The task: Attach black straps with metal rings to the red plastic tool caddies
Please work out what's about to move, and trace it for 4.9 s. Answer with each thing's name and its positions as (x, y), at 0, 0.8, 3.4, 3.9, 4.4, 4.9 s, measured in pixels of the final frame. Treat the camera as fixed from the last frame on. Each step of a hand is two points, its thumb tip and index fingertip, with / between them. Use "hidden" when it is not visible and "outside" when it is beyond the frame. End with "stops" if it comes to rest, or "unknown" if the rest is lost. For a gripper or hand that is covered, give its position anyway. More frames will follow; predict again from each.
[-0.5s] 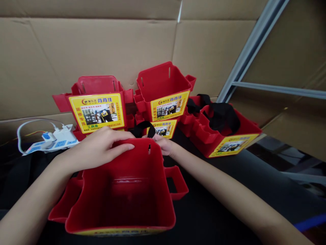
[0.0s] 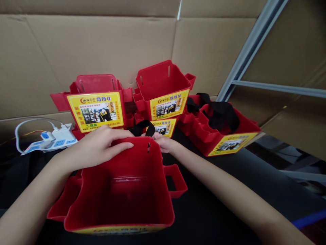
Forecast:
red plastic tool caddy: (120, 185) (120, 186) (118, 195) (137, 189) (128, 198) (126, 201)
black strap with metal ring: (146, 125) (147, 126) (149, 179) (141, 193) (129, 174) (134, 181)
left hand: (132, 144)/(132, 147) (133, 144)/(134, 146) (107, 157)/(114, 156) (109, 219)/outside (100, 171)/(116, 170) (115, 183)/(115, 180)
right hand: (148, 147)/(146, 142) (150, 144)/(145, 140) (151, 148)/(150, 152) (154, 155)/(152, 157) (152, 164)/(163, 167) (154, 177)/(150, 169)

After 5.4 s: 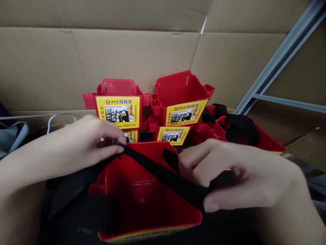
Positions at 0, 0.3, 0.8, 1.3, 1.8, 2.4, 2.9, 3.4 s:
red plastic tool caddy: (148, 192) (148, 192) (148, 192) (140, 195) (131, 200) (132, 198) (134, 196) (144, 195)
black strap with metal ring: (158, 171) (157, 159) (148, 141) (131, 188) (142, 177) (130, 198) (126, 199) (117, 206)
right hand: (203, 201)/(220, 202) outside (139, 160)/(137, 159) (140, 174)/(137, 172) (152, 173)/(141, 175) (136, 195)/(130, 193) (135, 200)/(124, 204) (136, 142)/(122, 139)

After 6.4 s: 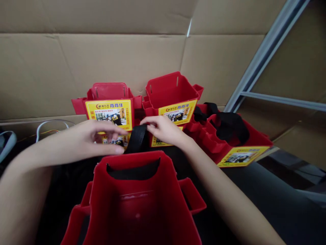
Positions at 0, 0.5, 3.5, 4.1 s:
black strap with metal ring: (137, 138) (125, 131) (102, 94) (145, 122)
right hand: (148, 128)/(141, 128) (138, 139)/(134, 135) (152, 144)/(154, 140) (154, 119)/(144, 116)

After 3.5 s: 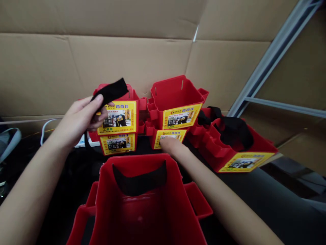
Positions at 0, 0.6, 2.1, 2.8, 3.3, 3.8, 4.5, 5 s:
black strap with metal ring: (108, 95) (150, 124) (145, 120) (144, 129) (142, 128) (141, 127) (138, 126) (138, 128)
left hand: (102, 95)/(99, 114) (147, 132)/(147, 127) (135, 115)/(138, 120) (141, 123)/(137, 123) (143, 127)/(135, 125) (136, 127)/(133, 126) (139, 119)/(136, 120) (141, 121)/(138, 121)
right hand: (154, 146)/(156, 142) (159, 121)/(150, 118) (146, 120)/(145, 105) (147, 117)/(141, 117) (146, 122)/(141, 114) (147, 125)/(141, 111) (140, 122)/(136, 114) (144, 123)/(140, 120)

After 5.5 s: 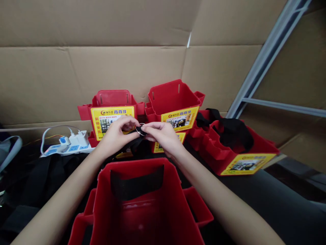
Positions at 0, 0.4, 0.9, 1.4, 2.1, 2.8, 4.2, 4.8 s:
black strap with metal ring: (139, 135) (139, 139) (147, 137) (151, 128) (155, 129) (146, 130) (146, 134) (142, 138)
left hand: (141, 133)/(140, 128) (140, 133)/(138, 131) (143, 141)/(145, 144) (141, 135)/(140, 138) (139, 135)/(138, 138) (143, 130)/(140, 132) (139, 126)/(141, 122) (137, 129)/(134, 128)
right hand: (142, 127)/(142, 128) (145, 124)/(145, 125) (152, 117)/(150, 120) (173, 98)/(157, 106) (166, 107)/(170, 114) (150, 124)/(146, 122) (143, 127)/(149, 136) (140, 132)/(135, 129)

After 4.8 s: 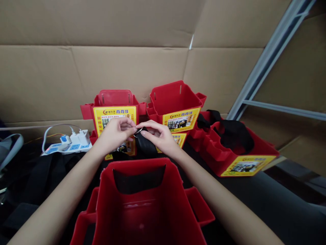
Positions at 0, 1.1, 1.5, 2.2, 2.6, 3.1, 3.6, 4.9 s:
black strap with metal ring: (144, 138) (152, 126) (154, 127) (148, 133) (149, 139) (147, 134) (144, 135) (140, 135)
left hand: (140, 129)/(136, 128) (152, 141)/(156, 135) (146, 140)/(149, 133) (145, 138)/(141, 126) (145, 138)/(148, 132) (144, 138)/(141, 132) (144, 137)/(140, 131) (142, 127)/(136, 123)
right hand: (142, 132)/(137, 128) (156, 115)/(159, 119) (186, 102)/(194, 104) (146, 141)/(142, 126) (155, 138)/(149, 133) (155, 133)/(153, 130) (156, 131)/(154, 129) (153, 130)/(142, 120)

